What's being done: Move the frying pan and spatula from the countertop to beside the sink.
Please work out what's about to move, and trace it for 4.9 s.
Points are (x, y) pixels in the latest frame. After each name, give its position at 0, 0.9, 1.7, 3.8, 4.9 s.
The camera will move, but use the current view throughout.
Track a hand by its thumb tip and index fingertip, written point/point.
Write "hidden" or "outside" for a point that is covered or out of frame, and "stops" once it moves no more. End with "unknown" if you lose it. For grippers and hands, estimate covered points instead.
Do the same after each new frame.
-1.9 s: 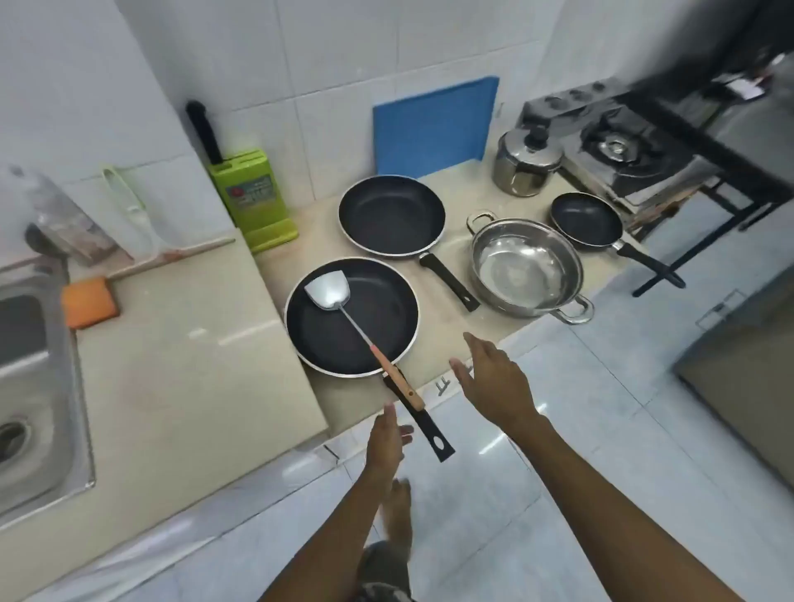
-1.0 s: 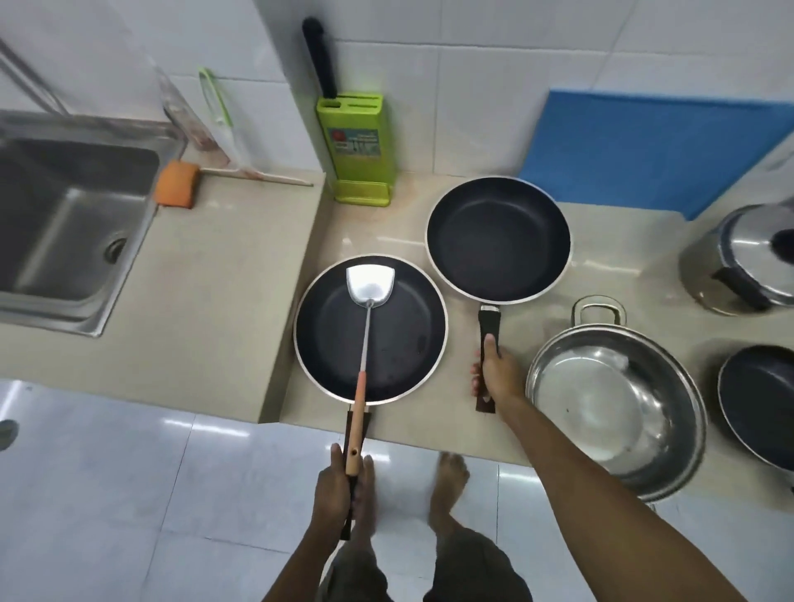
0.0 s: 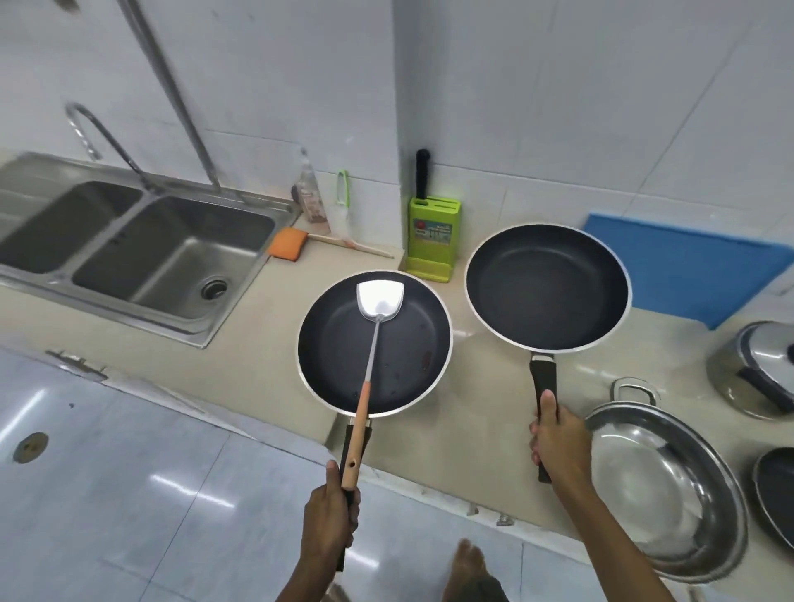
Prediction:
large black frying pan: (375, 344) outside outside outside outside
metal spatula with wooden handle: (368, 372) outside outside outside outside
large black frying pan: (547, 288) (73, 259) outside outside outside
left hand: (331, 460)/(359, 509) outside outside outside outside
right hand: (549, 391)/(533, 423) (107, 345)/(116, 337) outside outside outside

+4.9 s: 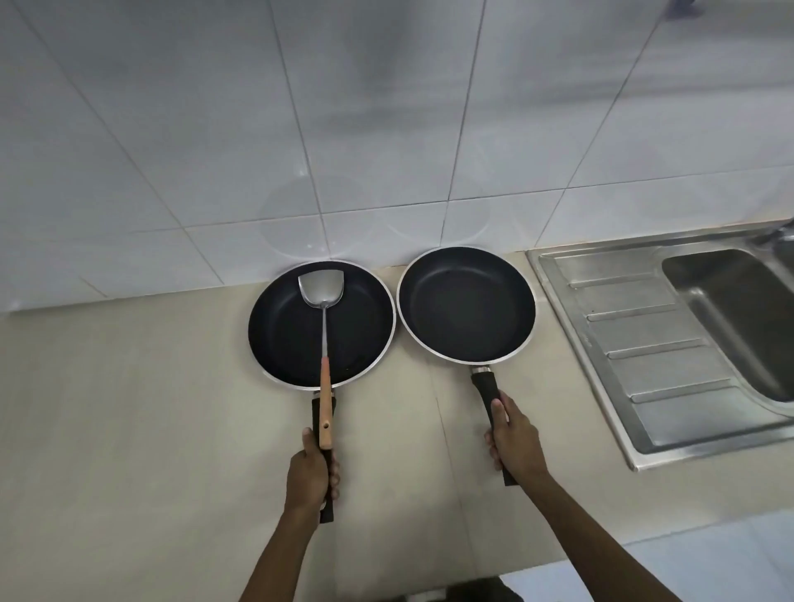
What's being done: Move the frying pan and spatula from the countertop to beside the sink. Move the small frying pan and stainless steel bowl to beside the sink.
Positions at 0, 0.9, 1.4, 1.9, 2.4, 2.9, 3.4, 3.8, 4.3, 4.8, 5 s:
large black frying pan: (323, 325) (543, 334) stops
left hand: (307, 428)/(337, 465) outside outside outside outside outside outside outside outside outside outside
right hand: (497, 401)/(487, 397) outside outside outside outside outside outside outside outside outside outside

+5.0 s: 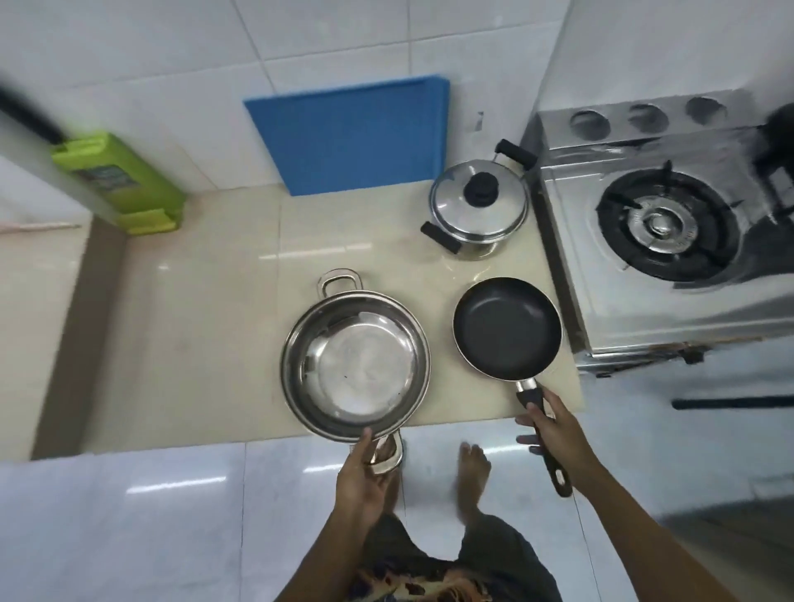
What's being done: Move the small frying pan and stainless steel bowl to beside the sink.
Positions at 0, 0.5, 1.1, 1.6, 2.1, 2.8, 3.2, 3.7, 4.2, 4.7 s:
two-handled stainless steel bowl: (355, 366) (322, 387) outside outside outside outside outside outside outside outside
small black frying pan: (506, 328) (487, 326) (116, 367) outside outside outside outside outside outside outside
left hand: (376, 434)/(387, 433) (347, 461)/(352, 455) outside outside outside outside outside outside outside outside
right hand: (528, 402)/(530, 388) (521, 406)/(524, 381) (156, 487)/(152, 448) outside outside outside outside outside outside outside

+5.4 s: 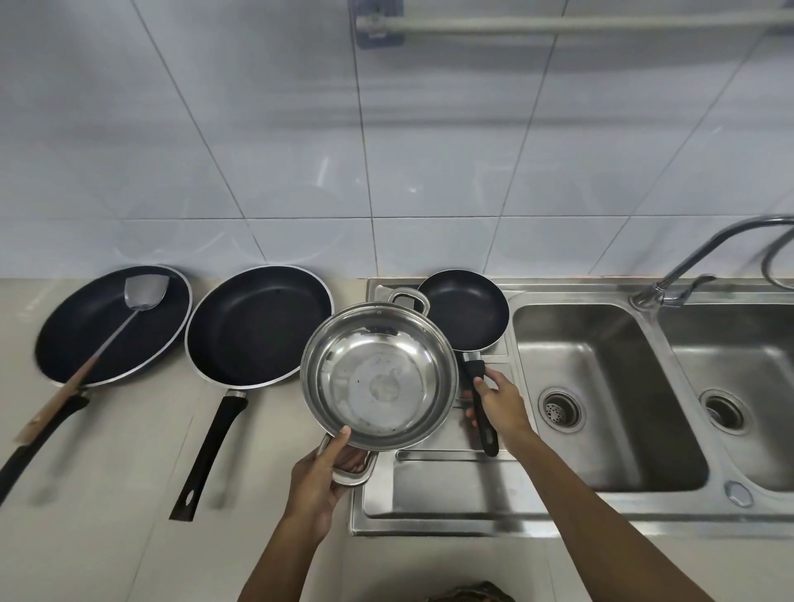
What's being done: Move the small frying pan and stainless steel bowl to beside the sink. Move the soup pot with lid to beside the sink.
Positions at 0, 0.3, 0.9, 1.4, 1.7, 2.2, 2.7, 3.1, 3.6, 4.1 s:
left hand: (352, 433)/(359, 435) (350, 437)/(356, 438) (376, 509)/(388, 514) outside outside outside outside outside outside outside
right hand: (478, 381)/(474, 369) (480, 385)/(481, 373) (500, 455)/(496, 446) outside outside outside outside outside outside outside

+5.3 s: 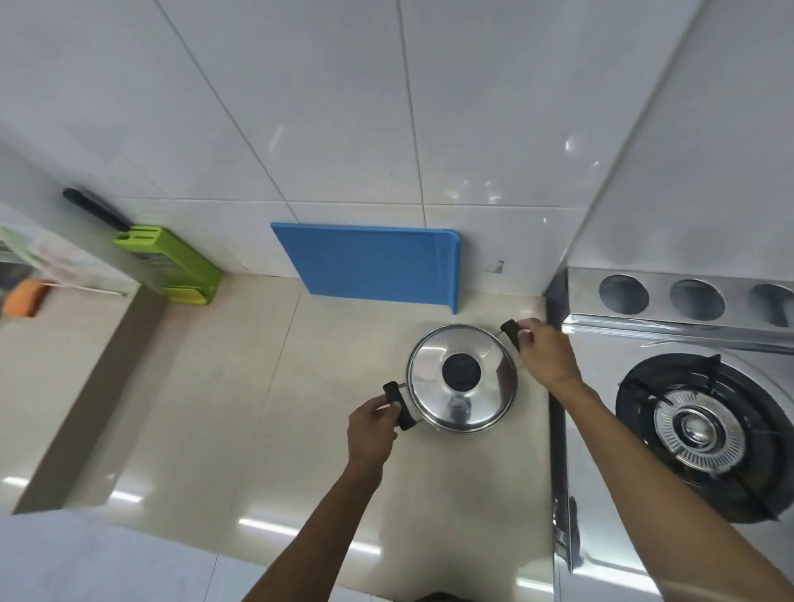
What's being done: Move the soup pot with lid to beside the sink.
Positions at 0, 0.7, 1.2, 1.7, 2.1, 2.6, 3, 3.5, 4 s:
steel soup pot with lid: (460, 379) (67, 484) outside outside outside outside outside outside outside
left hand: (395, 407)/(393, 401) outside outside outside outside outside outside outside outside
right hand: (526, 334)/(519, 329) (108, 438)/(101, 412) outside outside outside outside outside outside outside

